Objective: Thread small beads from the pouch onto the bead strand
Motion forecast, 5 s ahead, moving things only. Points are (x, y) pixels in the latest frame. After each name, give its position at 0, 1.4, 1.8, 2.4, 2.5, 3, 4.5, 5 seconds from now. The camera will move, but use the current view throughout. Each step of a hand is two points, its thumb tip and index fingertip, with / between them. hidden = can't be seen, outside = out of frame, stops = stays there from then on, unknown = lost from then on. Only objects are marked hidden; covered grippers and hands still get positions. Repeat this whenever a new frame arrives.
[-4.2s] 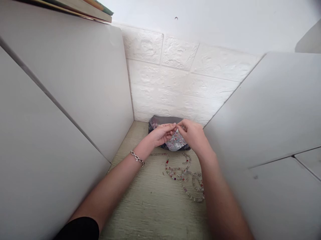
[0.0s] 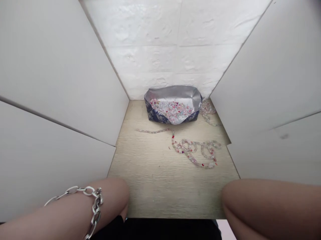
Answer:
multicolored bead strand: hidden hidden hidden (200, 174) (202, 170) (195, 149) (192, 150) (192, 150)
handful of small beads: hidden hidden hidden hidden (179, 101) (172, 100) (169, 105) (168, 106)

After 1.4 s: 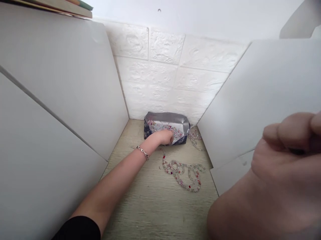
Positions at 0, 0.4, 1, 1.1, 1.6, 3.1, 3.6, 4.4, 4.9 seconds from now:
multicolored bead strand: hidden hidden (178, 179) (179, 177) (182, 172) stops
handful of small beads: hidden hidden hidden (172, 128) (166, 126) (164, 130) (163, 131) hidden hidden
left hand: (169, 143)/(170, 145) (174, 137)/(173, 131) (176, 130)/(173, 132) (176, 127)/(173, 131) (168, 122)/(172, 121) (168, 125)/(168, 126) (169, 126)/(170, 128) (170, 129)/(172, 130) (170, 125)/(170, 130)

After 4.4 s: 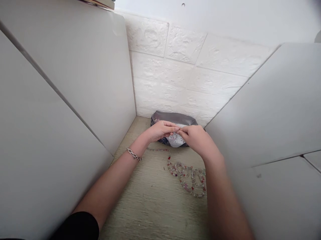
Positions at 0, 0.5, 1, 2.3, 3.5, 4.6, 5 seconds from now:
left hand: (180, 130)/(181, 131) (180, 126)/(179, 131) (178, 123)/(177, 129) (176, 121)/(176, 126) (178, 127)/(181, 124) stops
right hand: (180, 131)/(180, 139) (178, 128)/(176, 133) (178, 127)/(175, 123) (183, 126)/(183, 132) (186, 126)/(190, 132) stops

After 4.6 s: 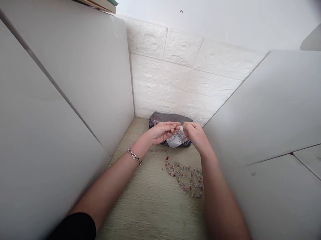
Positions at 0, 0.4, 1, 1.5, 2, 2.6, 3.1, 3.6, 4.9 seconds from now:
left hand: (177, 128)/(181, 125) (178, 128)/(181, 126) (177, 128)/(181, 125) (176, 127)/(180, 124) (176, 129)/(180, 125) (177, 129)/(181, 126) (179, 128)/(181, 127) (178, 126)/(175, 130) (174, 125)/(178, 124)
right hand: (185, 128)/(191, 131) (184, 129)/(189, 131) (184, 128)/(190, 131) (184, 128)/(190, 131) (185, 128)/(190, 131) (184, 129)/(189, 132) (182, 128)/(183, 134) (176, 128)/(176, 128) (181, 123)/(178, 125)

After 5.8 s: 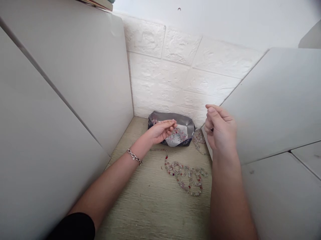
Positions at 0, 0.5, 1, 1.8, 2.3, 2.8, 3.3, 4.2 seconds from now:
right hand: (211, 108)/(204, 107) (181, 121)/(178, 122) (179, 122)/(177, 124) (180, 123)/(178, 124) (179, 124)/(178, 125) (179, 123)/(178, 126) (179, 124)/(178, 126) (177, 123)/(176, 125)

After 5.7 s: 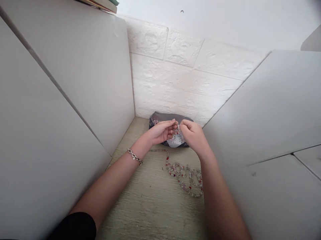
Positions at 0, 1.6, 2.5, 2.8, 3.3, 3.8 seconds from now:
multicolored bead strand: (185, 176) (187, 176) (194, 182) (193, 179) (190, 176) (186, 174)
handful of small beads: hidden hidden hidden hidden (178, 126) (169, 125)
left hand: (176, 120)/(176, 125) (182, 112)/(180, 122) unknown
right hand: (182, 126)/(186, 132) (183, 127)/(185, 135) outside/(274, 61) (249, 94)/(227, 99) (203, 112)/(195, 113) (185, 125)/(184, 129)

